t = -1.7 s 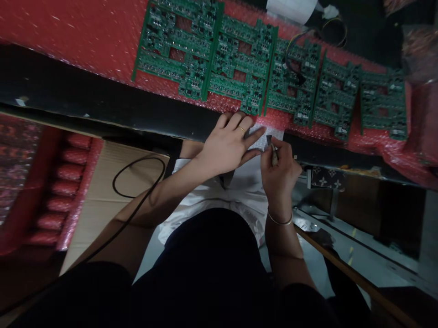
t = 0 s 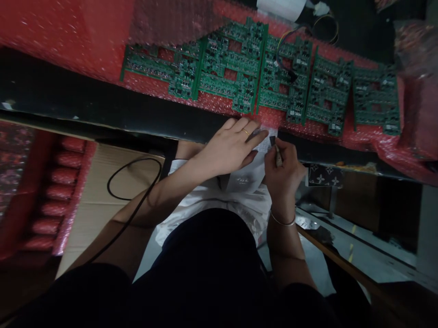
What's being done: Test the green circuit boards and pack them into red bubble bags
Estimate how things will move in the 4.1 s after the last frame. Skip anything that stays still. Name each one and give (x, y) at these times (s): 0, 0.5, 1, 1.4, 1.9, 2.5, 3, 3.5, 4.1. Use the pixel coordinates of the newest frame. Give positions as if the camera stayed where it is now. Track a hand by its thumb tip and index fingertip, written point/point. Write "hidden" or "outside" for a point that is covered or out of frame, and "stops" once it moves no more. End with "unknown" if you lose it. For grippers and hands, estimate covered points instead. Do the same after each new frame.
small metal blade tool: (276, 151) (275, 152) (273, 164) (271, 168) (286, 159) (279, 152) (278, 159) (276, 167) (296, 164)
left hand: (254, 152)/(266, 133) (258, 156)/(270, 134) (260, 159)/(269, 133) (261, 160)/(268, 133) (263, 157)/(267, 133) stops
right hand: (274, 148)/(273, 142) (272, 149)/(271, 143) (270, 161)/(269, 154) (269, 164)/(268, 158) (283, 155)/(282, 148) (277, 149)/(275, 143) (275, 155)/(275, 149) (274, 164)/(273, 157) (295, 170)/(295, 160)

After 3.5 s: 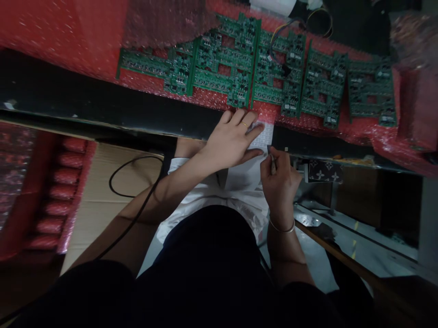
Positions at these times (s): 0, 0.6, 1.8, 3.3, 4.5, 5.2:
small metal blade tool: (272, 160) (290, 157) (346, 24) stops
test cable with connector: (276, 31) (276, 31) outside (337, 7) outside (284, 5)
red bubble wrap sheet: (127, 29) (127, 29) (127, 29) outside outside outside
left hand: (261, 153)/(264, 128) (260, 152)/(263, 127) (243, 156)/(247, 135) outside (234, 164)/(245, 145) (233, 153)/(235, 145)
right hand: (270, 158)/(269, 151) (290, 163)/(290, 153) (314, 37)/(311, 30) (352, 37)/(339, 49) (323, 14)/(328, 6) (259, 28)/(267, 39)

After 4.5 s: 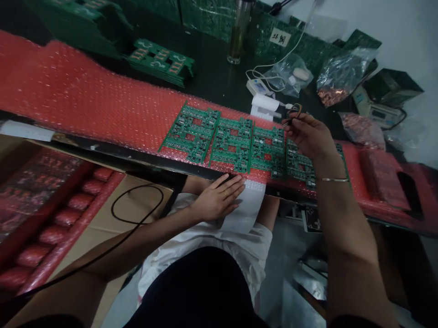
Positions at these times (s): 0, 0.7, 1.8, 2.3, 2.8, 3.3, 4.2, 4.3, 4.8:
test cable with connector: (293, 108) (269, 115) (264, 112) (257, 105) (255, 104) (257, 107) (257, 108) (259, 105) (258, 133)
left hand: (237, 203)/(246, 187) (236, 193)/(238, 187) (236, 187)/(239, 186) (232, 184)/(235, 184) (219, 123)/(222, 127) (235, 126)/(238, 131) (235, 135)/(243, 135) (235, 136)/(243, 135) (225, 134)/(236, 124)
right hand: (290, 121)/(292, 118) (257, 122)/(261, 126) (250, 121)/(255, 125) (243, 115)/(247, 117) (241, 116)/(245, 119) (242, 118)/(242, 119) (241, 117)/(243, 119) (244, 115)/(247, 118) (240, 147)/(243, 151)

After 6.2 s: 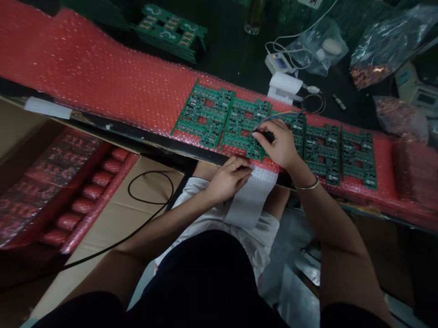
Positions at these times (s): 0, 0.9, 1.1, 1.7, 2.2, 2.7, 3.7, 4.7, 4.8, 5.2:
test cable with connector: (275, 116) (275, 115) (275, 115) (261, 98) (243, 96) (246, 95) (260, 94) (265, 97) (270, 99) (239, 67)
left hand: (251, 175)/(254, 173) (248, 149)/(250, 152) (248, 148)/(251, 148) (250, 160)/(254, 154) (246, 176)/(248, 173) (253, 176)/(256, 174) (235, 110)/(239, 115) (236, 115)/(245, 110) (237, 126)/(240, 119) (240, 143)/(240, 118)
right hand: (253, 134)/(258, 137) (253, 133)/(257, 136) (254, 134)/(257, 136) (246, 124)/(244, 125) (239, 125)/(236, 126) (240, 123)/(239, 122) (255, 118)/(254, 118) (255, 113)/(257, 116) (253, 108)/(260, 113) (226, 77)/(234, 77)

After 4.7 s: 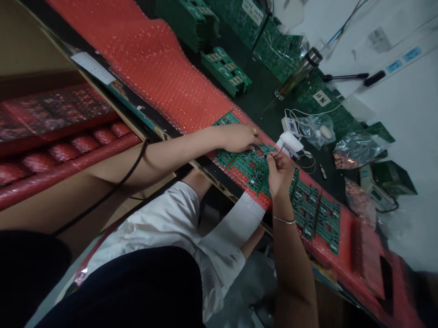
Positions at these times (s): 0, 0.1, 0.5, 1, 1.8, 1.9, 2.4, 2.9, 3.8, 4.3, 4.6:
test cable with connector: (281, 149) (284, 152) (269, 121) (267, 119) (270, 123) (270, 124) (271, 125) (272, 127) (272, 126) (269, 131) (259, 142)
left hand: (252, 150)/(259, 149) (249, 158)/(253, 153) (249, 173)/(256, 154) (235, 199)/(241, 189) (249, 209)/(251, 208) (249, 210)/(251, 209) (250, 210)/(251, 209) (238, 130)/(238, 134) (239, 131)/(242, 132) (230, 135)/(241, 138) (222, 127)/(239, 125)
right hand: (269, 156)/(268, 158) (269, 152)/(272, 157) (259, 123)/(262, 124) (248, 122)/(249, 126) (249, 124)/(250, 125) (249, 123)/(250, 125) (249, 123)/(251, 126) (250, 124)/(250, 127) (253, 122)/(253, 127) (245, 130)/(246, 135) (230, 143)/(232, 147)

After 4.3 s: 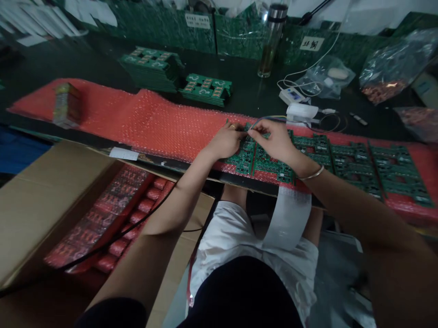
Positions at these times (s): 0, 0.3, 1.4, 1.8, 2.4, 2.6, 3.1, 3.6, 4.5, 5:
test cable with connector: (270, 117) (266, 133) (270, 129) (268, 129) (272, 129) (271, 129) (259, 124) (245, 121) stops
left hand: (237, 140)/(249, 136) (226, 140)/(239, 128) (295, 197)/(295, 198) (293, 200)/(293, 201) (238, 164)/(241, 166) (239, 164)/(240, 166) (242, 175)/(245, 169) (242, 174)/(245, 168) (297, 198)/(300, 197) (297, 199)/(298, 200)
right hand: (247, 130)/(250, 133) (241, 149)/(245, 151) (241, 147)/(244, 149) (241, 147)/(245, 149) (243, 146)/(248, 147) (243, 146)/(248, 148) (235, 143)/(238, 146) (232, 144)/(229, 146) (227, 140)/(233, 143) (226, 140)/(233, 144)

